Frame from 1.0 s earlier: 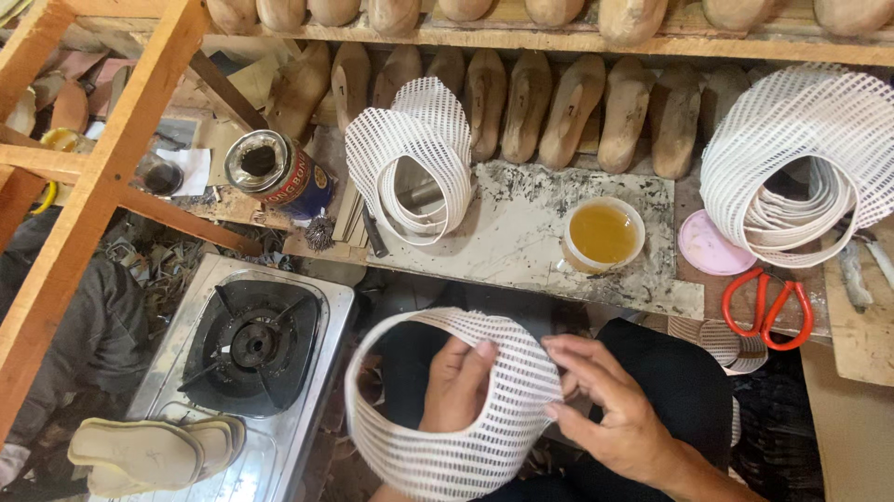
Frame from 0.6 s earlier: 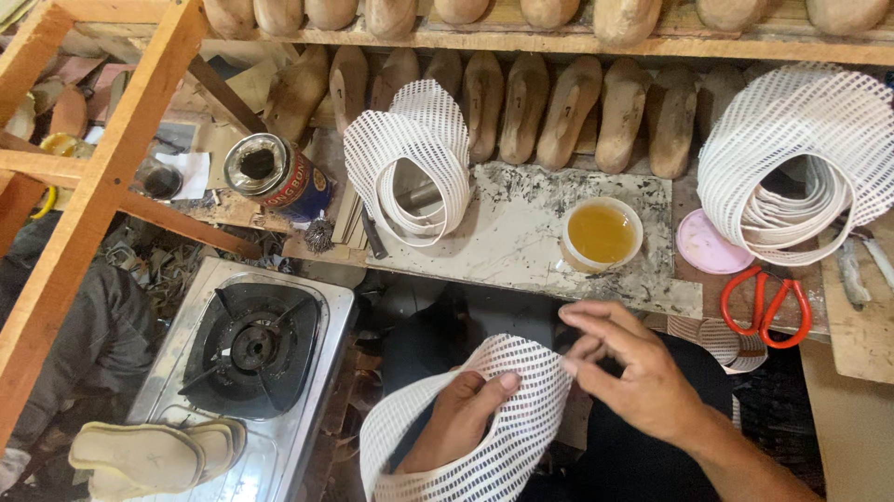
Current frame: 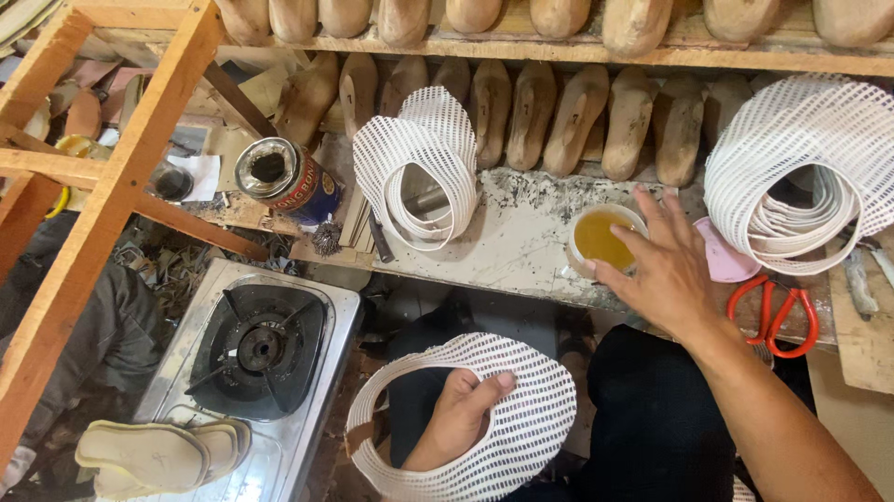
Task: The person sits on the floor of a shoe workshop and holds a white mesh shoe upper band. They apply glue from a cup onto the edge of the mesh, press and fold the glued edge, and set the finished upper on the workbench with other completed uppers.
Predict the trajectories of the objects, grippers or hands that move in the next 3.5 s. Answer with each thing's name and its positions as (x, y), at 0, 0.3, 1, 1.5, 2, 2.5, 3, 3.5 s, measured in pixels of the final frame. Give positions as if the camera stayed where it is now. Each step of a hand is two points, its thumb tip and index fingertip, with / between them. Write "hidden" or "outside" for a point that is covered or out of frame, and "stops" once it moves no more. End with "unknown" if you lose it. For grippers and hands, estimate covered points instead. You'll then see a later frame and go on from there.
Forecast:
white mesh shoe upper: (506, 425) (506, 426) (517, 443) (516, 446) (487, 432) (495, 423) (507, 423) (507, 430)
left hand: (508, 376)/(527, 372) (507, 374)/(532, 372) (531, 405)/(551, 403) (529, 408)/(551, 404) (494, 376)/(505, 360) (487, 363)/(507, 352) (505, 369)/(526, 359) (511, 377)/(529, 365)
right hand: (590, 271)/(615, 234) (598, 279)/(613, 258) (574, 382)/(540, 372) (585, 391)/(556, 378) (596, 333)/(579, 310) (609, 279)/(624, 270) (581, 367)/(546, 337) (569, 362)/(535, 348)

